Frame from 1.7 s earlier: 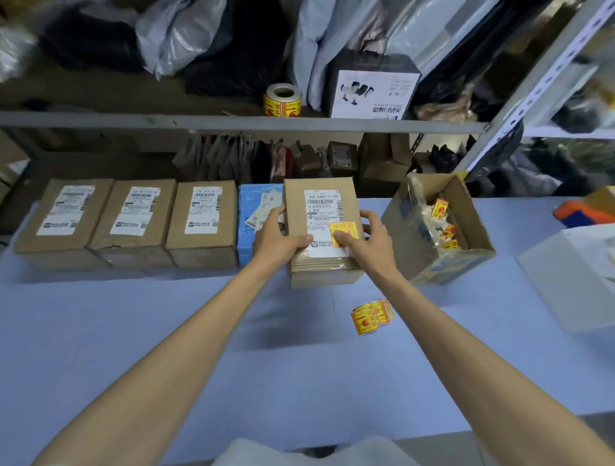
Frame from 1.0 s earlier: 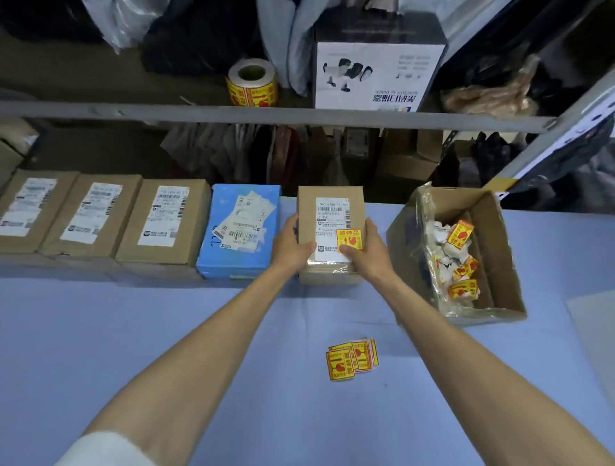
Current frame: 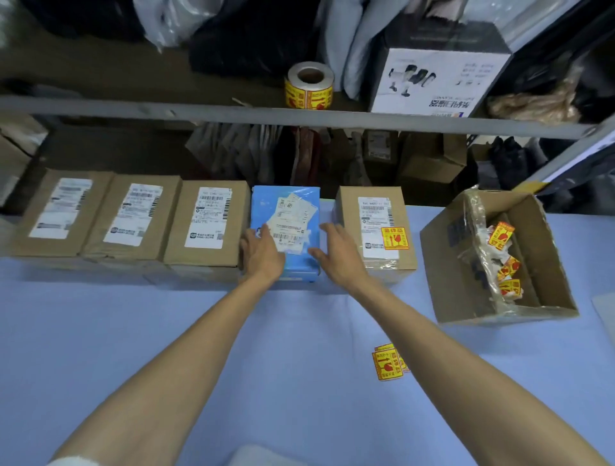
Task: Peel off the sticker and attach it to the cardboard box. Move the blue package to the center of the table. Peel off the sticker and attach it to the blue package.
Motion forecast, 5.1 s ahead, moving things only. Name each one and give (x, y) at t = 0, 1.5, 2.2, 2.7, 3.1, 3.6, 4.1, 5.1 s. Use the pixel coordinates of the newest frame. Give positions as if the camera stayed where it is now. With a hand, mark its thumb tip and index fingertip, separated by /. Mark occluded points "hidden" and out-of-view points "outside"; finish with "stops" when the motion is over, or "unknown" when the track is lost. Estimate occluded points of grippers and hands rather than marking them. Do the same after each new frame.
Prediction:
blue package: (285, 232) (255, 385) (277, 375) (277, 376) (267, 400) stops
yellow fragile sticker: (387, 364) (387, 364) (387, 364) (330, 358) (275, 351) (261, 367) (271, 370) (260, 358)
left hand: (280, 252)/(263, 227) (221, 397)/(214, 377) (246, 387)/(236, 365) (246, 386)/(234, 362) (271, 355)/(285, 363) (240, 369)/(243, 374) (244, 374)/(244, 376) (243, 381)/(246, 386)
right hand: (311, 247)/(322, 226) (270, 408)/(289, 373) (346, 371)/(350, 356) (363, 398)/(364, 383) (278, 397)/(266, 369) (262, 377)/(258, 370) (272, 379)/(278, 359) (254, 383)/(254, 374)

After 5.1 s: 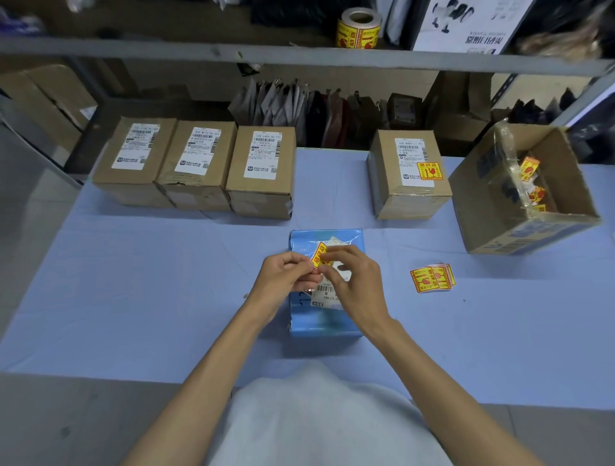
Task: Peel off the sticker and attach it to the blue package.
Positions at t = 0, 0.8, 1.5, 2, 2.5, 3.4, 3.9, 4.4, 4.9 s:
yellow fragile sticker: (319, 256) (317, 262) (318, 262) (319, 268) (320, 273) stops
right hand: (321, 264)/(319, 257) (325, 261)/(316, 262) (325, 260)/(317, 264) (321, 260)/(320, 267) stops

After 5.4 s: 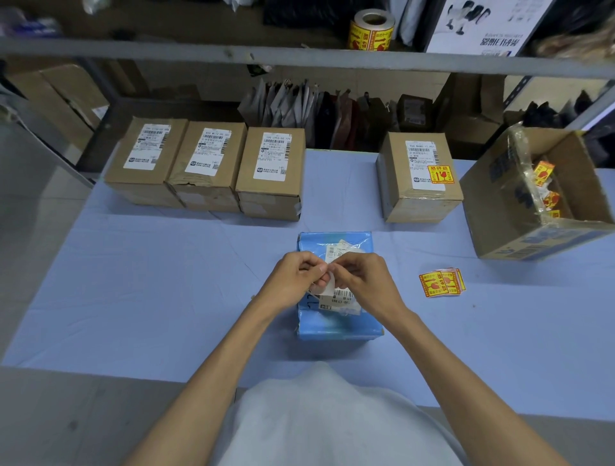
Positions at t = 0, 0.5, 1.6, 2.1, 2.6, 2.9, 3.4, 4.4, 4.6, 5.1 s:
yellow fragile sticker: (328, 280) (327, 280) (327, 265) (331, 259) (336, 255) (329, 257) (336, 254) (332, 246) (334, 244) (349, 245)
white sticker backing paper: hidden hidden (320, 271) (319, 259) (295, 253) (284, 243) hidden hidden hidden hidden
left hand: (324, 265)/(328, 272) (325, 265)/(328, 272) (333, 249)/(324, 263) (313, 243)/(308, 248) (285, 239)/(284, 248) (276, 239)/(288, 245) (345, 258)/(330, 249) (307, 232)/(321, 254) (302, 240)/(320, 250) (302, 238)/(314, 249)
right hand: (332, 265)/(329, 273) (334, 265)/(329, 272) (333, 253)/(328, 264) (342, 252)/(336, 258) (354, 249)/(349, 255) (350, 249)/(343, 256) (350, 248)/(342, 254) (346, 250)/(347, 252) (349, 249)/(349, 253) (362, 250)/(362, 254)

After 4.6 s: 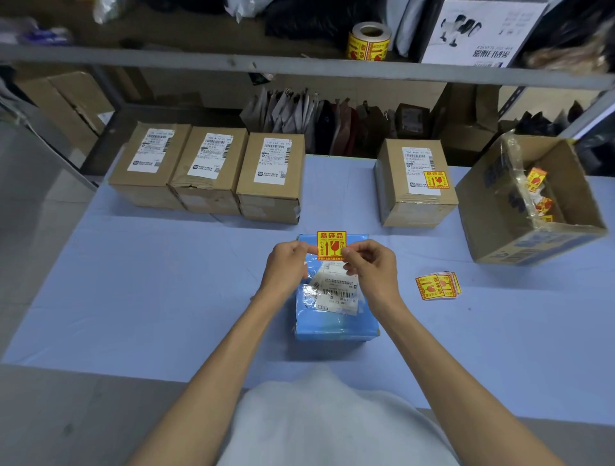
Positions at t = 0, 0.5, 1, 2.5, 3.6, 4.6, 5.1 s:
yellow fragile sticker: (332, 245) (346, 246) (346, 252) (351, 280) (356, 292) stops
left hand: (301, 241)/(318, 250) (301, 238)/(312, 250) (335, 247)/(332, 259) (336, 279)/(335, 283) (339, 291)/(340, 293) (336, 297)/(338, 305) (352, 296)/(336, 300)
right hand: (346, 250)/(346, 253) (358, 251)/(358, 255) (359, 257)/(359, 260) (360, 285)/(363, 284) (369, 291)/(370, 295) (363, 292)/(366, 300) (363, 295)/(372, 297)

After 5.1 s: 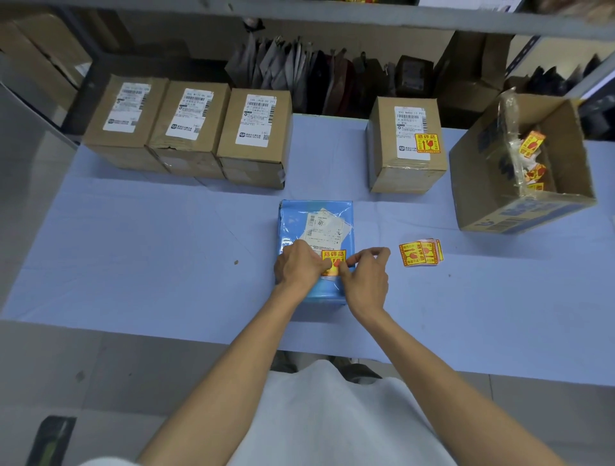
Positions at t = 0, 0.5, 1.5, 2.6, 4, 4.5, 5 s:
white sticker backing paper: hidden hidden hidden hidden (387, 180) (419, 183) (446, 195)
left hand: (331, 262)/(316, 265) (329, 255)/(293, 252) (326, 263)/(298, 251) (317, 248)/(300, 249) (388, 166)/(385, 175) (415, 180)/(414, 180) (443, 190)/(447, 188)
right hand: (342, 261)/(352, 263) (335, 255)/(358, 252) (338, 258)/(351, 254) (343, 248)/(354, 251) (395, 175)/(387, 173) (418, 183)/(425, 184) (452, 194)/(446, 186)

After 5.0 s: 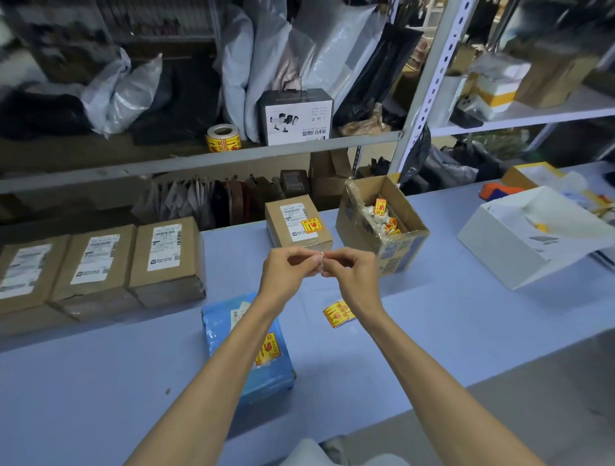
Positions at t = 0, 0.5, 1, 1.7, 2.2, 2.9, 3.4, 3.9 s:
blue package: (250, 349) (250, 349) (250, 349) (250, 349) (247, 345) (243, 284) (239, 236) (236, 235)
yellow fragile sticker: (267, 350) (267, 350) (267, 350) (267, 350) (265, 348) (259, 287) (252, 238) hidden
white sticker backing paper: (321, 258) (337, 255) hidden hidden hidden hidden hidden hidden
left hand: (317, 255)/(320, 253) (338, 249)/(341, 253) (383, 211)/(382, 205) (320, 256)/(312, 246) (235, 347)/(208, 332) (224, 298)/(209, 281) (227, 253)/(222, 235) (213, 250)/(205, 236)
right hand: (325, 256)/(319, 252) (339, 253)/(334, 251) (403, 212)/(398, 205) (336, 255)/(331, 245) (265, 337)/(270, 311) (256, 289)/(269, 267) (252, 253)/(259, 230) (241, 248)/(243, 234)

